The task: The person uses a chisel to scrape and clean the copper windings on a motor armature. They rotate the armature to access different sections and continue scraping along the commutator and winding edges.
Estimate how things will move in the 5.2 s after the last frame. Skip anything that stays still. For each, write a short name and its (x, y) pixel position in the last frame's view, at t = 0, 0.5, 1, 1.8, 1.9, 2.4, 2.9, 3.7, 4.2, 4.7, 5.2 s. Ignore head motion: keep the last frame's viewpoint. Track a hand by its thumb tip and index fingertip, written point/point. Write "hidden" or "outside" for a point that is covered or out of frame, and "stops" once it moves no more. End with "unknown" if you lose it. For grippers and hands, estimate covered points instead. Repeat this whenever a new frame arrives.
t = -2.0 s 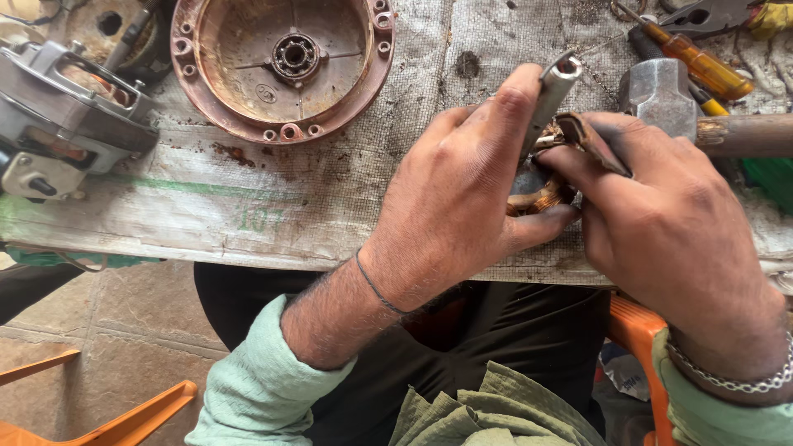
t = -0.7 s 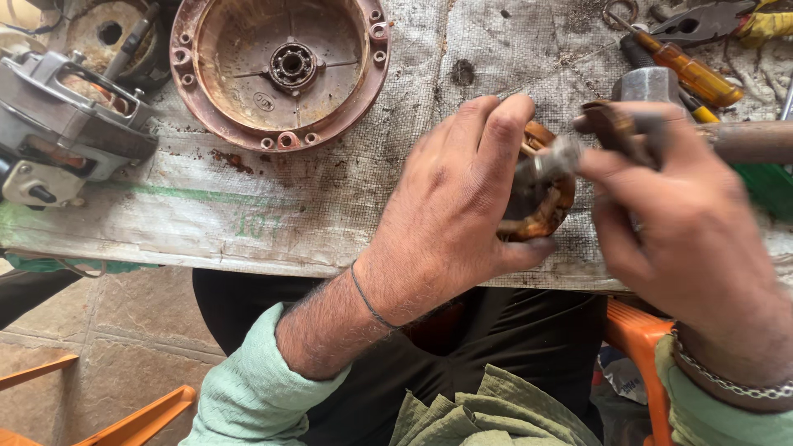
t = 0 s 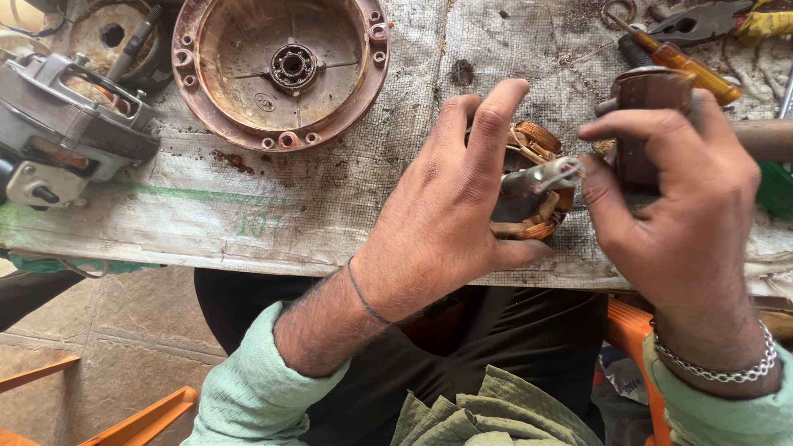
copper-wound motor armature with shaft: (525, 188) (508, 190) (509, 183) (512, 188) (512, 187) (500, 189) stops
folded brown sandpaper: (649, 105) (652, 102) (626, 118) (627, 116) (628, 116) (608, 147) (588, 180) (579, 183) (572, 176) (586, 186) (586, 164)
left hand: (545, 259)/(522, 84) (492, 253)/(521, 77) (529, 250)/(500, 66) (519, 258)/(522, 73) (517, 260)/(521, 75) (479, 246)/(522, 84) (466, 236)/(487, 88) (466, 235)/(494, 90) (463, 237)/(496, 98) (473, 237)/(508, 97) (470, 235)/(501, 91)
right hand: (588, 153)/(598, 132) (586, 147)/(598, 132) (579, 170)/(570, 143) (569, 185)/(583, 165) (570, 181)/(582, 160) (565, 203)/(562, 166) (558, 209)/(571, 184) (562, 198)/(558, 187) (571, 205)/(549, 189) (554, 225)/(564, 190) (552, 226)/(566, 183)

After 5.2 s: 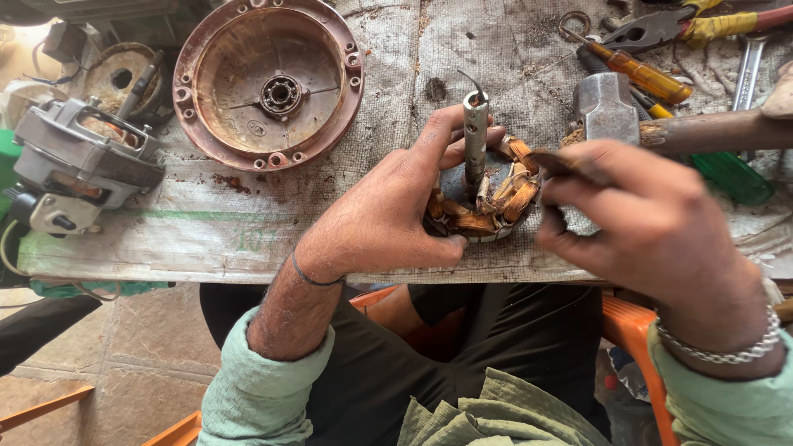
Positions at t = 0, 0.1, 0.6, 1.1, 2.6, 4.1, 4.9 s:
folded brown sandpaper: (564, 165) (593, 147) (548, 186) (554, 173) (626, 114) (556, 134) (576, 124)
left hand: (459, 240)/(475, 103) (459, 240)/(475, 103) (436, 248)/(479, 116) (481, 225)/(488, 132) (484, 235)/(483, 119) (494, 241)/(478, 102) (485, 239)/(471, 126)
right hand: (538, 226)/(546, 184) (555, 208)/(562, 171) (526, 240)/(532, 212) (527, 233)/(522, 196) (570, 158)/(570, 135) (515, 220)/(516, 139) (533, 176)/(526, 138)

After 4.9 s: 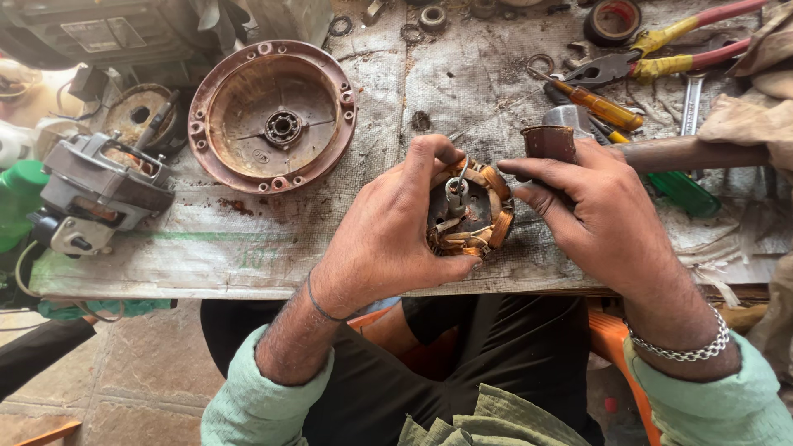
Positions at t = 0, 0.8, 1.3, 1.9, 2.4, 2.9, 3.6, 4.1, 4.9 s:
copper-wound motor armature with shaft: (466, 211) (471, 209) (474, 206) (462, 205) (462, 206) (477, 188) (477, 193) (472, 198) (470, 172)
folded brown sandpaper: (550, 149) (550, 155) (567, 146) (562, 146) (556, 139) (610, 149) (586, 201) (584, 205) (575, 202)
left hand: (473, 255)/(454, 152) (497, 243)/(456, 126) (498, 237)/(464, 149) (492, 222)/(469, 138) (454, 183)/(467, 149) (511, 229)/(444, 96) (500, 230)/(460, 132) (501, 229)/(391, 92) (450, 174)/(459, 152)
right hand: (515, 196)/(506, 162) (520, 194)/(511, 171) (530, 181)/(520, 160) (530, 183)/(516, 158) (527, 174)/(516, 157) (611, 160)/(627, 85) (559, 205)/(636, 155) (567, 209)/(617, 154) (579, 198)/(630, 205)

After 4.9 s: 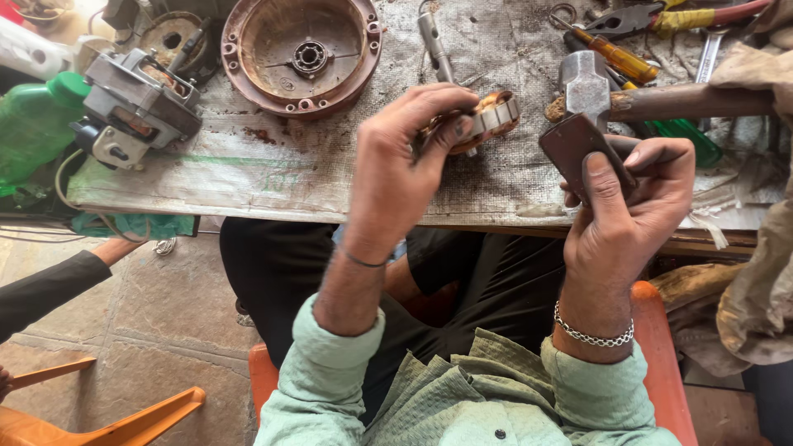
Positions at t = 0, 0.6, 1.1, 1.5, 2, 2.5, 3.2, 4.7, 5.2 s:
copper-wound motor armature with shaft: (483, 121) (486, 109) (489, 120) (507, 149) (533, 144) (523, 162) (520, 158) (506, 159) (507, 158)
folded brown sandpaper: (582, 156) (554, 130) (553, 137) (569, 151) (610, 148) (594, 160) (593, 159) (578, 155) (663, 145)
left hand: (464, 124)/(475, 101) (467, 110)/(469, 88) (464, 161)/(445, 107) (491, 184)/(475, 128) (503, 187)/(483, 137) (497, 200)/(489, 140) (490, 188)/(480, 145) (513, 180)/(484, 133) (525, 189)/(510, 114)
right hand: (587, 152)/(636, 160) (502, 143)/(514, 80) (501, 153)/(528, 90) (520, 152)/(539, 97) (565, 146)/(588, 115) (552, 167)/(566, 119) (549, 149)/(556, 107) (539, 149)/(542, 111) (588, 175)/(671, 100)

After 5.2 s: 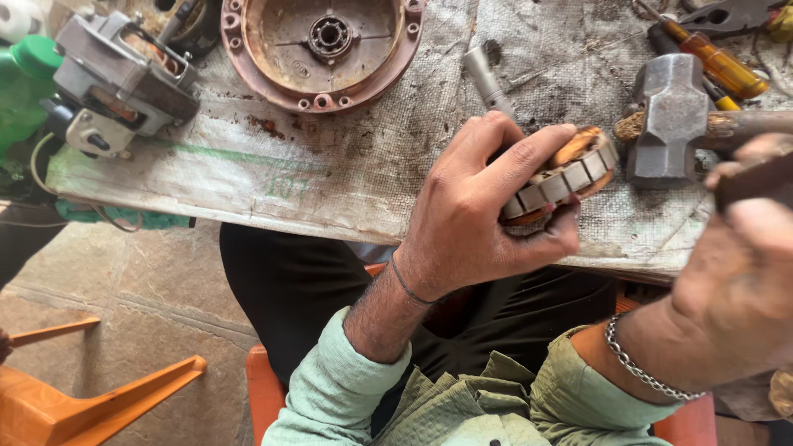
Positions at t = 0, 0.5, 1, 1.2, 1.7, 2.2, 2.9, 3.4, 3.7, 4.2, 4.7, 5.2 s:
copper-wound motor armature with shaft: (555, 177) (533, 145) (546, 158) (550, 167) (576, 195) (571, 175) (592, 173) (582, 179) (577, 175) (577, 176) (558, 186) (567, 197)
folded brown sandpaper: (756, 183) (687, 125) (739, 138) (735, 137) (698, 227) (624, 206) (652, 237) (646, 232) (640, 229) (671, 164) (714, 156) hidden
left hand: (570, 215)/(567, 127) (562, 167)/(539, 118) (589, 177)/(545, 120) (591, 184)/(547, 127) (614, 206)/(579, 153) (600, 187)/(573, 135) (590, 190)/(589, 127) (589, 198)/(582, 135) (583, 195)/(573, 136) (585, 196)/(574, 134) (599, 191)/(560, 140) (584, 230)/(567, 182)
right hand: (649, 205)/(778, 128) (604, 179)/(757, 89) (693, 176)/(766, 122) (699, 174)/(761, 141) (673, 197)/(722, 207) (600, 191)/(624, 184) (599, 207)/(626, 191) (603, 195)/(617, 189) (595, 206)/(607, 197) (590, 206)/(597, 200) (636, 205)/(661, 191) (608, 224)/(614, 209)

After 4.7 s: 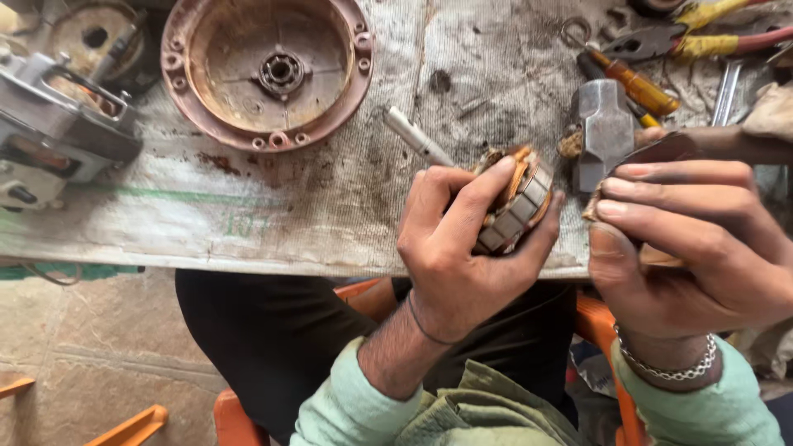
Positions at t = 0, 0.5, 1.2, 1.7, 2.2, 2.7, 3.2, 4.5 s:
copper-wound motor armature with shaft: (514, 202) (523, 211) (523, 203) (522, 202) (527, 214) (528, 214) (521, 215) (522, 218)
folded brown sandpaper: (644, 167) hidden hidden hidden (716, 231) (638, 220) (611, 221) (636, 195)
left hand: (551, 204)/(511, 160) (542, 241)/(522, 198) (549, 243)/(525, 199) (546, 246)/(529, 195) (562, 224)/(528, 200) (554, 243)/(541, 200) (550, 250)/(534, 212) (558, 252)/(529, 243)
right hand: (585, 214)/(604, 201) (562, 233)/(566, 220) (555, 233)/(560, 226) (549, 233)/(553, 226) (644, 188)/(659, 181) (570, 232)/(575, 187) (559, 241)/(561, 199) (602, 223)/(659, 204)

